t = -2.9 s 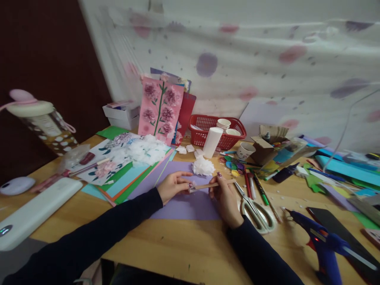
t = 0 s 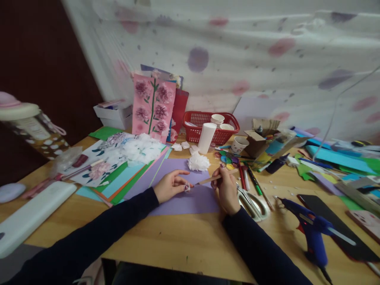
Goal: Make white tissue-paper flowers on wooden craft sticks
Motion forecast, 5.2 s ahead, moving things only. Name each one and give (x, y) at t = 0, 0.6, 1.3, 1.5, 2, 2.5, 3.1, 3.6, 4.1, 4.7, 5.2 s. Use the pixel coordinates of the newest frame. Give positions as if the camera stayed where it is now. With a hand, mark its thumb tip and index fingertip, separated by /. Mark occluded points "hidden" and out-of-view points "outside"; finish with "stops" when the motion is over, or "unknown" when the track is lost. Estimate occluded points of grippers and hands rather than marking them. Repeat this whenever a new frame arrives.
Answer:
wooden craft stick: (214, 178) (216, 171) (222, 169) (222, 169) (219, 169) (217, 171) (224, 171) (221, 173) (222, 173) (214, 175) (216, 175)
small white tissue piece: (190, 187) (196, 176) hidden hidden hidden hidden hidden hidden hidden hidden hidden
left hand: (192, 189)/(189, 175) (198, 179)/(194, 164) (197, 169)/(202, 158) (197, 168)/(202, 158) (197, 168)/(202, 160) (190, 181)/(187, 158) (191, 181)/(186, 160) (180, 166)/(180, 157) (157, 137)/(159, 137) (194, 171)/(191, 164) (194, 176)/(193, 166)

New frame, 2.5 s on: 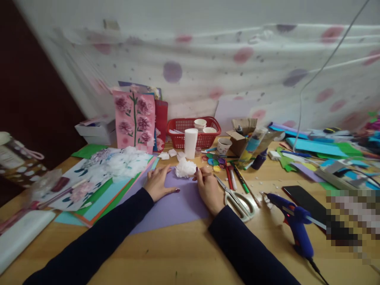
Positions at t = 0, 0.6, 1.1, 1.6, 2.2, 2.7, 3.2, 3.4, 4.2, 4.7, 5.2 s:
wooden craft stick: (202, 175) (207, 174) (204, 176) (206, 176) (198, 179) (200, 179) (197, 183) (198, 182) stops
small white tissue piece: hidden hidden hidden hidden (181, 178) (181, 182) (181, 189) stops
left hand: (178, 189)/(173, 166) (179, 189)/(173, 167) (166, 175)/(166, 166) (141, 148)/(143, 149) (177, 178)/(175, 171) (178, 184)/(178, 173) (181, 189)/(180, 178) (182, 187)/(182, 179) (183, 195)/(181, 179) (183, 197)/(183, 179) (182, 189)/(180, 176)
right hand: (199, 169)/(196, 178) (209, 165)/(203, 174) (208, 166)/(202, 175) (209, 167)/(202, 176) (201, 170)/(195, 178) (202, 170)/(196, 178) (200, 171)/(196, 181) (201, 171)/(197, 180) (208, 169)/(203, 179) (204, 170)/(200, 180) (207, 168)/(201, 179)

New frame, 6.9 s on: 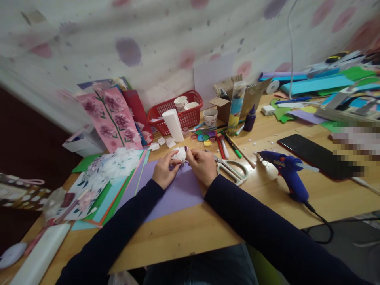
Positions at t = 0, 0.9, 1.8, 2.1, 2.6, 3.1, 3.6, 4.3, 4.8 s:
wooden craft stick: (194, 154) (191, 160) (192, 165) (190, 160) (191, 159) (187, 160) (185, 159) (188, 158) (188, 158)
left hand: (179, 164)/(178, 152) (178, 176)/(169, 160) (179, 176)/(170, 160) (178, 176)/(169, 160) (179, 175)/(169, 160) (179, 174)/(169, 160) (162, 168)/(163, 163) (126, 157)/(127, 157) (121, 157)/(123, 154)
right hand: (187, 149)/(189, 163) (184, 156)/(187, 165) (181, 160)/(189, 172) (186, 150)/(189, 162) (187, 150)/(189, 161) (181, 154)/(183, 158) (180, 151)/(182, 159) (184, 151)/(183, 158) (185, 152)/(185, 158)

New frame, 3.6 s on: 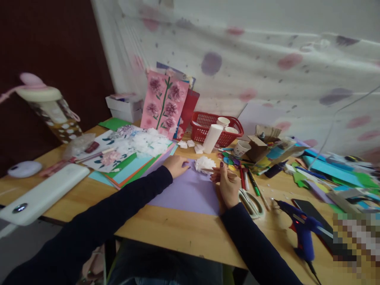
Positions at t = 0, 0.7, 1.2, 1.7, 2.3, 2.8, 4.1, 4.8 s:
wooden craft stick: (218, 172) (220, 171) (219, 172) (219, 172) (220, 171) (219, 172) (217, 177) (212, 177)
left hand: (188, 166)/(188, 163) (158, 139)/(158, 140) (155, 137)/(156, 135) (147, 128)/(150, 123) (153, 125)/(152, 126) (153, 130)/(151, 130) (194, 173)/(195, 166) (195, 178)/(201, 172)
right hand: (222, 164)/(213, 169) (221, 164)/(212, 169) (221, 166)/(212, 170) (221, 165)/(213, 170) (222, 163)/(213, 171) (222, 165)/(212, 171) (222, 166)/(210, 177) (216, 166)/(204, 178)

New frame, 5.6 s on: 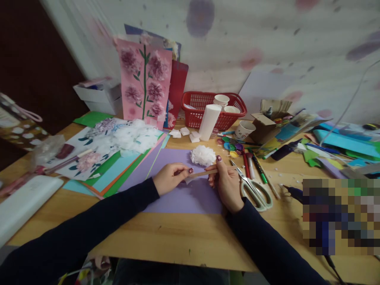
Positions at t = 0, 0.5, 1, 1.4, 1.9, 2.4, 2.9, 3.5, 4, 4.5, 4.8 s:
wooden craft stick: (211, 172) (223, 168) (218, 171) (222, 171) (218, 172) (224, 167) (217, 164) (222, 163) (223, 164) (224, 168) (226, 168)
small white tissue piece: (190, 178) (192, 171) (191, 175) (194, 171) (191, 179) (190, 172) (193, 164) hidden hidden hidden hidden
left hand: (193, 172)/(192, 177) (192, 175)/(189, 170) (192, 176)/(194, 172) (192, 173)/(194, 170) (192, 178)/(196, 176) (192, 176)/(192, 169) (189, 164)/(195, 160) (199, 163)/(205, 159) (197, 166)/(208, 158) (199, 161)/(203, 148) (198, 163)/(203, 148)
right hand: (218, 157)/(207, 171) (233, 154)/(217, 165) (225, 157)/(211, 170) (231, 156)/(216, 169) (224, 156)/(211, 171) (236, 155)/(218, 167) (223, 155)/(214, 162) (225, 154)/(215, 162) (228, 154)/(215, 162) (218, 161)/(210, 167) (219, 161)/(212, 168)

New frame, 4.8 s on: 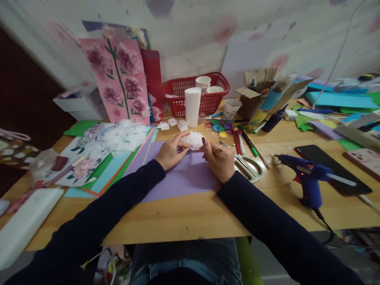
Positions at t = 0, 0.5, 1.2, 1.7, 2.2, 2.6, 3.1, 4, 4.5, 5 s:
wooden craft stick: (212, 148) (208, 152) (200, 155) (198, 156) (208, 152) (216, 147) (191, 167) (219, 163) hidden hidden
purple paper sheet with white tissue flower: (182, 171) (182, 171) (182, 171) (182, 171) (182, 171) (182, 171) (182, 171) (176, 193) (173, 203) (198, 147)
left hand: (188, 149)/(189, 134) (189, 150)/(193, 141) (185, 162)/(178, 141) (186, 161)/(179, 141) (186, 162)/(180, 140) (186, 161)/(177, 140) (187, 172)/(176, 151) (185, 162)/(180, 150) (179, 164)/(180, 159) (182, 103)/(182, 99)
right hand: (203, 143)/(200, 151) (199, 146)/(198, 154) (190, 155)/(194, 158) (190, 158)/(195, 166) (203, 150)/(199, 153) (212, 140)/(204, 144) (200, 182)/(188, 177) (219, 181)/(211, 167) (220, 165)/(215, 161) (253, 135)/(251, 137)

